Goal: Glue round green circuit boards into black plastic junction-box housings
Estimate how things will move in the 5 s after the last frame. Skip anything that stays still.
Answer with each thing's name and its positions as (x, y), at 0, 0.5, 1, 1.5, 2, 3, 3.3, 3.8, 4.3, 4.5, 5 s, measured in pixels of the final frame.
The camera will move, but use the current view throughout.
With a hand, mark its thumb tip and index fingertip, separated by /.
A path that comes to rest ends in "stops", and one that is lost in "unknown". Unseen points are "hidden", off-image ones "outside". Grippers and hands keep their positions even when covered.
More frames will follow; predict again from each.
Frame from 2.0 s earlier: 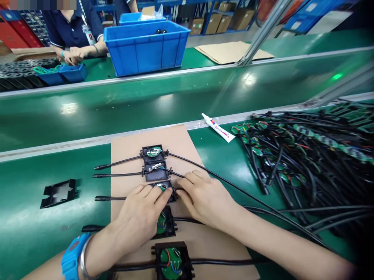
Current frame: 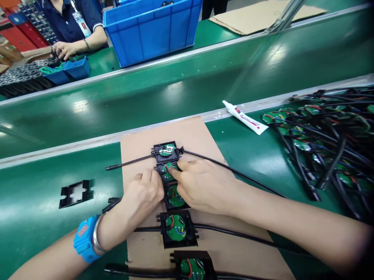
left hand: (149, 181)/(153, 185) (163, 184)/(169, 182) (156, 184)/(170, 180) (155, 185)/(172, 169) (158, 185)/(175, 173) (146, 156)/(149, 154) (150, 158)/(152, 156) (152, 155)/(153, 155) (150, 155)/(153, 157) (148, 155)/(150, 158) (147, 167)/(157, 152)
right hand: (179, 182)/(177, 178) (184, 181)/(178, 179) (185, 170)/(183, 171) (188, 168)/(180, 167) (187, 174)/(182, 169) (195, 152)/(191, 153) (186, 150)/(187, 152) (177, 154)/(170, 152) (175, 158)/(170, 157) (175, 159)/(173, 160) (174, 160)/(169, 158)

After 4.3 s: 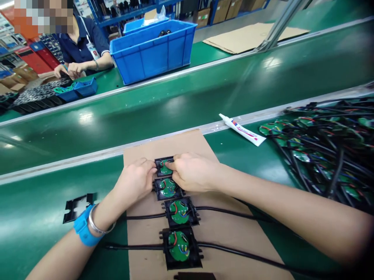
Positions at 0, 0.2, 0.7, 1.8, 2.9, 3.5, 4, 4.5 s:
left hand: (151, 168)/(154, 169) (149, 168)/(151, 170) (148, 180)/(158, 165) (162, 176)/(168, 175) (159, 175)/(173, 166) (147, 168)/(156, 162) (149, 170)/(152, 171) (152, 190)/(153, 192)
right hand: (175, 171)/(170, 170) (175, 172)/(173, 172) (174, 173)/(170, 170) (184, 167)/(188, 173) (181, 164)/(179, 166) (178, 163)/(172, 164) (159, 174)/(161, 174) (158, 204)/(164, 202)

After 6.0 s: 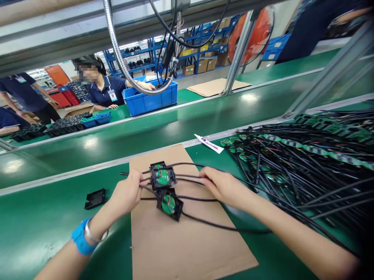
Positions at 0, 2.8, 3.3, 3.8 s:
black plastic housing: (96, 199) hidden hidden (137, 195)
left hand: (138, 184)/(140, 183) outside outside outside

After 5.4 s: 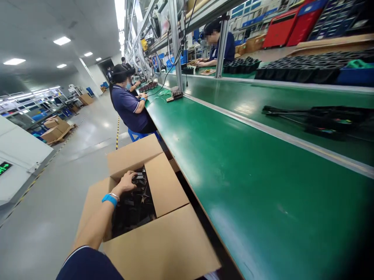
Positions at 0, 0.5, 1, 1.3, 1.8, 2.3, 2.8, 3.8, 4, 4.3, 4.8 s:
left hand: (139, 177)/(139, 172) (140, 183)/(138, 181) unknown

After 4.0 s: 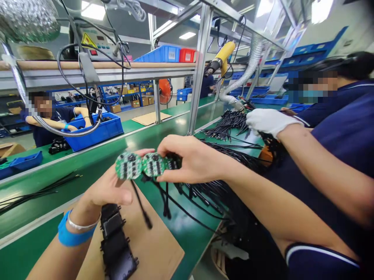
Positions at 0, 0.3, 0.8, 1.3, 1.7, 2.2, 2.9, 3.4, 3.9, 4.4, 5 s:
round green circuit board with cables: hidden hidden (168, 217) (115, 195) (79, 180) (89, 180) (111, 208) (103, 194) stops
round green circuit board with cables: hidden hidden (158, 200) (110, 197) (73, 194) (77, 191) (121, 224) (121, 231) (121, 231) (113, 211) (107, 206)
round green circuit board with cables: (172, 163) (157, 176) (141, 197) (91, 184) (24, 239) (30, 226) (117, 244) (115, 248) stops
round green circuit board with cables: (153, 165) (139, 184) (111, 207) (10, 222) outside outside (102, 265) (96, 252) stops
round green circuit board with cables: (129, 166) (121, 168) (105, 181) (1, 210) outside outside outside hidden hidden hidden hidden
left hand: (136, 191)/(146, 151) (136, 183)/(143, 161) (127, 195)/(128, 177) (28, 237)/(64, 185) (53, 201)/(111, 190) outside/(62, 234) outside/(101, 249) (75, 212)/(76, 216) (84, 224)/(85, 223) (88, 229)/(93, 229) (87, 226)/(92, 224)
right hand: (158, 176)/(163, 161) (158, 183)/(154, 160) (162, 262)/(181, 213) (152, 178)/(154, 178) (93, 180)/(101, 184) (106, 179)/(105, 175) (120, 208)/(116, 202) (112, 193)/(111, 188) (115, 196)/(113, 196) (116, 213)/(115, 205) (120, 204)/(117, 206)

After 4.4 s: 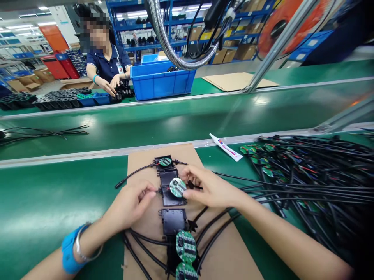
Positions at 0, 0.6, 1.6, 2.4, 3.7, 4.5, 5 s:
round green circuit board with cables: (178, 187) (169, 175) stops
round green circuit board with cables: (186, 246) (186, 246) (173, 196) stops
round green circuit board with cables: (186, 272) (186, 272) (186, 272) (181, 245) (174, 222) stops
round green circuit board with cables: hidden hidden hidden outside (176, 254) (177, 262) (176, 255)
white glue tube: (227, 148) (227, 148) (227, 148) (227, 148) (227, 148) (227, 148) (210, 146)
left hand: (153, 193)/(155, 193) (149, 185)/(152, 184) (155, 195)/(154, 198) (156, 239)/(157, 239) (143, 253)/(146, 254) (143, 258)/(147, 254) (173, 178)/(174, 174)
right hand: (184, 195)/(183, 184) (187, 185)/(182, 184) (189, 194)/(184, 190) (194, 250)/(190, 232) (215, 235)/(204, 230) (216, 226)/(214, 231) (206, 145)/(208, 148)

